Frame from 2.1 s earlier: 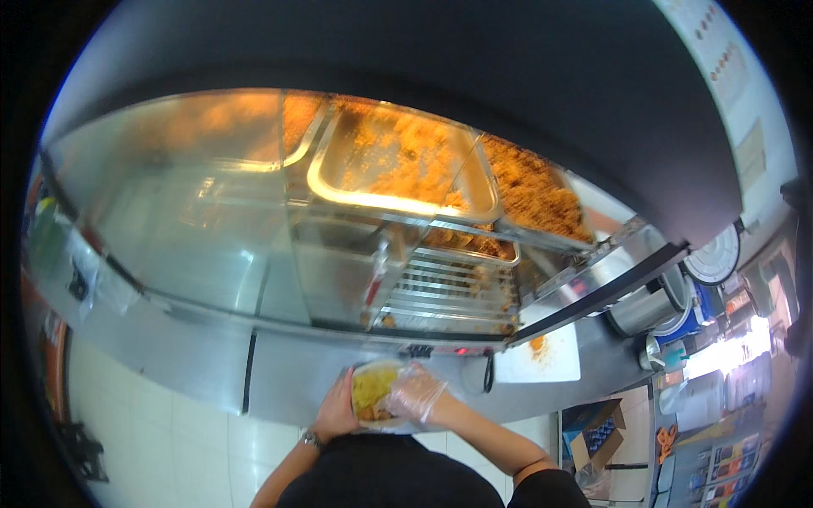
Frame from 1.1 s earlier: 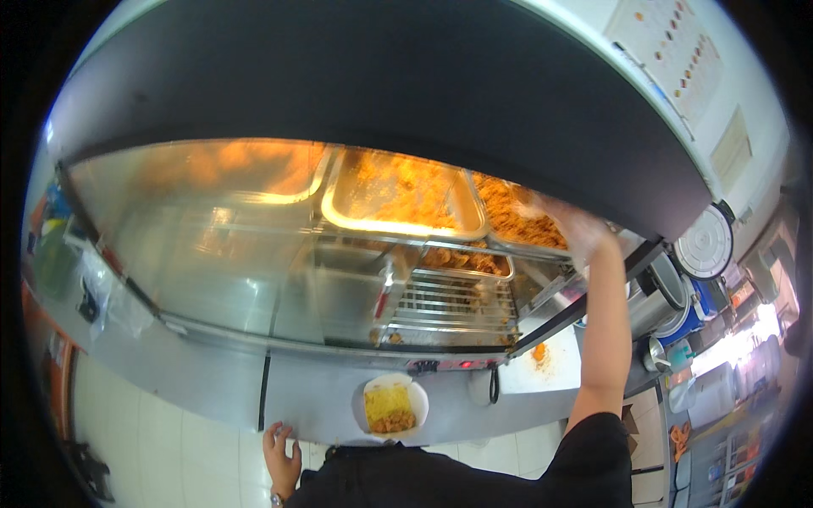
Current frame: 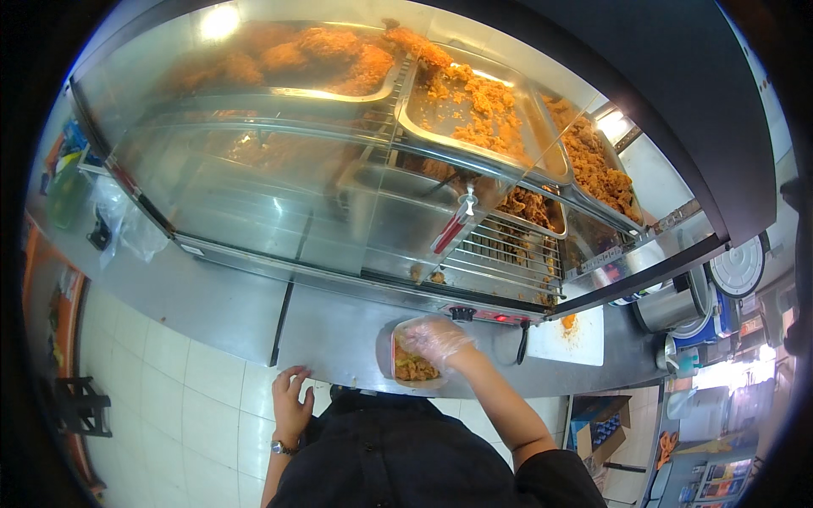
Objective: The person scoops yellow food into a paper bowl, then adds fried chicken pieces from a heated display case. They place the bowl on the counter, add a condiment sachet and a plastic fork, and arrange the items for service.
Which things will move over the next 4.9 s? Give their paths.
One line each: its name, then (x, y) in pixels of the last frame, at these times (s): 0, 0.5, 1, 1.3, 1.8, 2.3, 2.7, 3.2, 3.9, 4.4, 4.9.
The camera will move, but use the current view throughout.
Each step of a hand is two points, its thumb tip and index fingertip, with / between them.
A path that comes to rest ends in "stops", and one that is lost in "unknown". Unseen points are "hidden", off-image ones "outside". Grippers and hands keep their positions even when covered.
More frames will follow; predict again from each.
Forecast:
paper takeaway bowl: (415, 354) (415, 354) (415, 354) (415, 354) (415, 354) (415, 354) (415, 354) (415, 354) (417, 350) (322, 361) (154, 304)
fried chicken pieces: (414, 359) (407, 361) (415, 370) (415, 370) (415, 370) (415, 370) (415, 370) (415, 370) (415, 365) (322, 373) (161, 322)
sliding glass door: (400, 184) (400, 184) (400, 184) (400, 184) (392, 177) (518, 201) (508, 205) (508, 205) (508, 205) (508, 205) hidden
left hand: (310, 390)/(308, 373) (315, 385)/(315, 368) (316, 381)/(315, 364) (325, 371)/(326, 353) (449, 287)/(449, 235) (566, 331)/(573, 295) (549, 356)/(552, 338) (546, 336)/(549, 318) (428, 363)/(369, 365) (346, 382)/(290, 353) (188, 333)/(152, 314)
right hand: (405, 353)/(407, 346) (407, 355)/(405, 347) (428, 376)/(433, 368) (429, 372)/(440, 365) (499, 389)/(490, 355) (564, 343)/(547, 333) (546, 340)/(533, 331) (535, 314)/(535, 297) (536, 311)/(533, 310) (381, 385)/(371, 373) (222, 309)/(212, 290)

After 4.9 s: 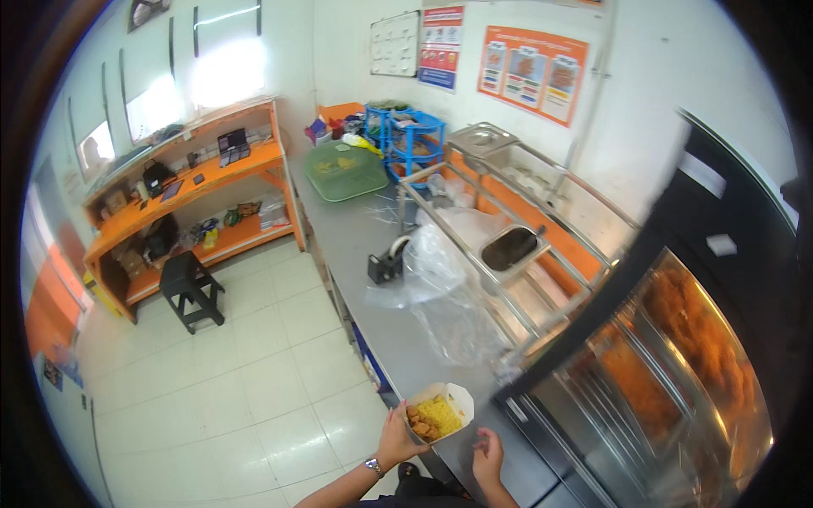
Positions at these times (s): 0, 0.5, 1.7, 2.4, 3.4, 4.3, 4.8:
paper takeaway bowl: (438, 414) (337, 268) (355, 202) stops
fried chicken pieces: (424, 425) (330, 281) hidden hidden hidden hidden hidden
green mesh food cover: (344, 170) (344, 170) (344, 170) (344, 170) (368, 144) (370, 147) (373, 148)
serving scoop: hidden hidden hidden (344, 182) (352, 170) (322, 185) (330, 180)
left hand: (431, 444)/(405, 398) (342, 308)/(321, 275) (311, 186)/(312, 188) (309, 184)/(311, 186) (331, 126)/(330, 128) stops
right hand: (475, 448)/(479, 428) (358, 327)/(370, 311) (322, 213)/(329, 212) (312, 199)/(314, 201) (342, 173)/(347, 170) (318, 184)/(322, 185) (330, 178)/(330, 181)

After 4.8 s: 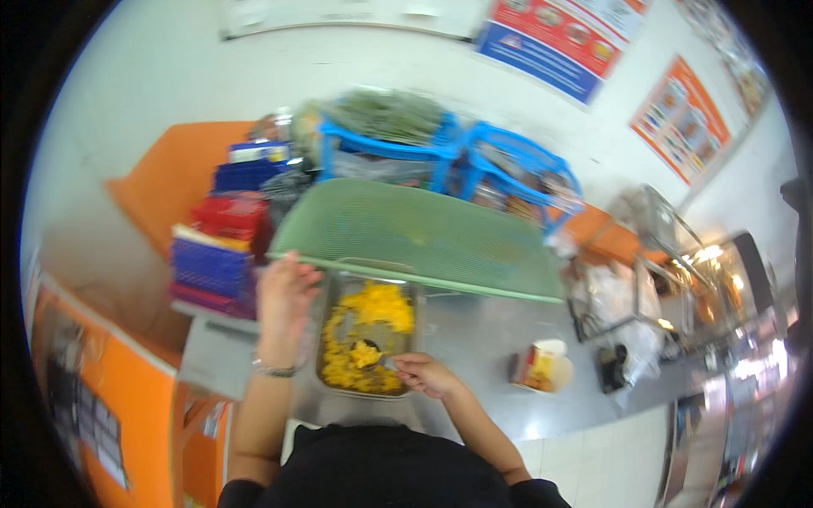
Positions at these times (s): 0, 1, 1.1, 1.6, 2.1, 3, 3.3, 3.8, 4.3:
green mesh food cover: (417, 239) (396, 249) (396, 251) (383, 273) (408, 305) (400, 334) stops
serving scoop: (370, 354) (537, 361) (527, 362) (539, 355) (373, 373) hidden hidden hidden hidden
pale green foil pouch: (309, 130) hidden hidden hidden hidden (309, 123) (321, 136) (271, 95) (313, 314)
left hand: (286, 254)/(294, 259) (226, 255)/(235, 256) (226, 258)/(234, 261) (220, 286)/(227, 286) (271, 346)/(282, 347) (304, 124)/(312, 114) (315, 122)/(320, 115) (258, 72)/(254, 69) (320, 272)/(307, 261)
right hand: (399, 363)/(388, 360) (551, 380)/(545, 370) (547, 381)/(541, 371) (553, 375)/(548, 367) (414, 390)/(401, 379) (407, 405)/(404, 402) (430, 408)/(427, 405) (431, 387)/(432, 380) (322, 360)/(343, 316)

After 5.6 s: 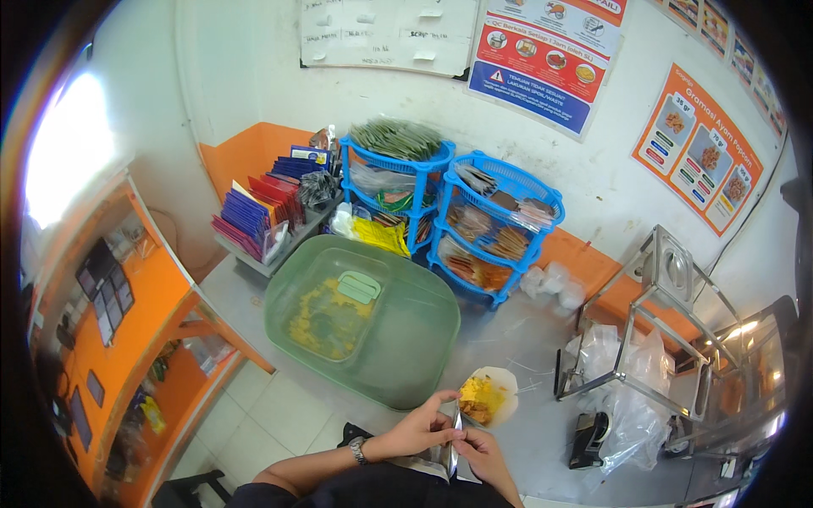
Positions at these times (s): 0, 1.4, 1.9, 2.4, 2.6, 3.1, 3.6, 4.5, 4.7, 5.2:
pale green foil pouch: (455, 447) (443, 442) (458, 437) (491, 462) (487, 464) (476, 453) (423, 442) (252, 333) (229, 313) hidden
left hand: (459, 431)/(459, 397) (435, 446)/(418, 447) (457, 422)/(459, 398) (491, 441)/(486, 434) (490, 441)/(494, 435) (441, 420)/(452, 428) (387, 442)/(389, 382) (238, 370)/(248, 369) (226, 335)/(232, 329) (252, 298)/(256, 293)
right hand: (452, 441)/(448, 442) (459, 446)/(470, 435) (470, 443)/(463, 418) (509, 480)/(509, 477) (506, 492)/(508, 489) (498, 487)/(497, 477) (464, 486)/(459, 469) (325, 203)/(314, 192) (335, 181)/(333, 170) (347, 142)/(354, 139)

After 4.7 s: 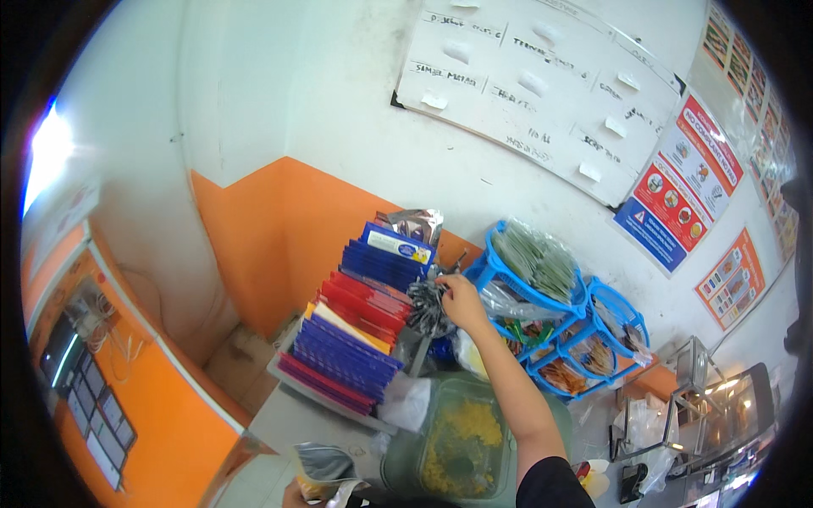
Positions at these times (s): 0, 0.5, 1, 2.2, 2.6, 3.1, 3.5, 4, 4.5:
pale green foil pouch: (325, 472) hidden hidden (277, 427) (282, 411) (334, 436) stops
clear pouch of fried garlic: (412, 226) (418, 224) (431, 208) (551, 316) (590, 405) outside outside outside outside
black plastic spoon: hidden hidden hidden (575, 302) (601, 390) hidden hidden hidden hidden
left hand: (323, 494)/(325, 483) (313, 422)/(315, 413) (324, 418)/(327, 411) (324, 450)/(327, 442) (305, 450)/(308, 441) outside outside/(570, 500) outside outside
right hand: (446, 293)/(440, 276) (435, 225)/(442, 222) (456, 208)/(462, 212) (602, 259)/(590, 246) (628, 327)/(620, 333) (512, 474)/(497, 479) (552, 484)/(538, 476) (580, 505)/(568, 500) outside

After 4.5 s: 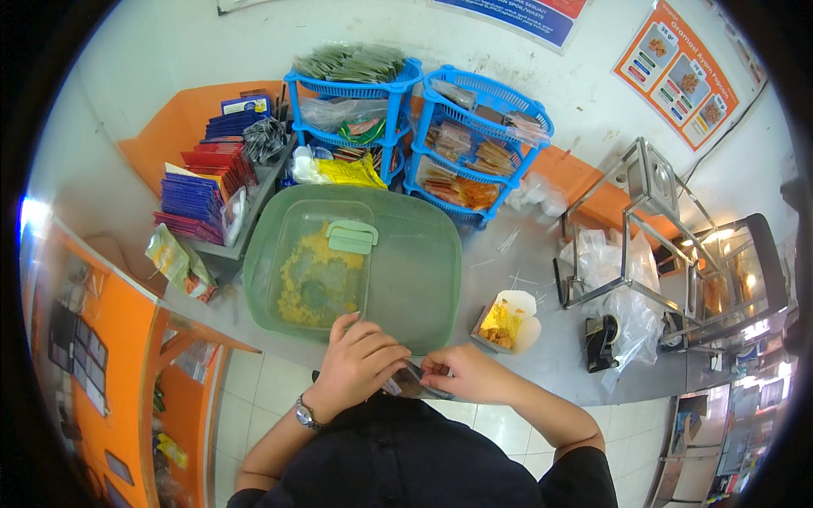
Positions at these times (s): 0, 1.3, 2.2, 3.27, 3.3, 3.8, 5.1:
clear pouch of fried garlic: (413, 381) (391, 362) (416, 372) (182, 91) (191, 77) (296, 75) (257, 91)
black plastic spoon: hidden hidden (435, 366) (488, 286) (485, 285) hidden (285, 243)
left hand: (398, 365)/(400, 359) (386, 393)/(399, 388) (400, 398)/(388, 350) (211, 139)/(201, 122) (214, 119)/(205, 106) (275, 95)/(278, 86) (139, 271)/(119, 256)
right hand: (423, 384)/(428, 375) (415, 372)/(408, 360) (465, 353)/(460, 351) (548, 306)/(538, 305) (543, 307)/(533, 305) (515, 399)/(512, 376) (325, 231)/(315, 234)

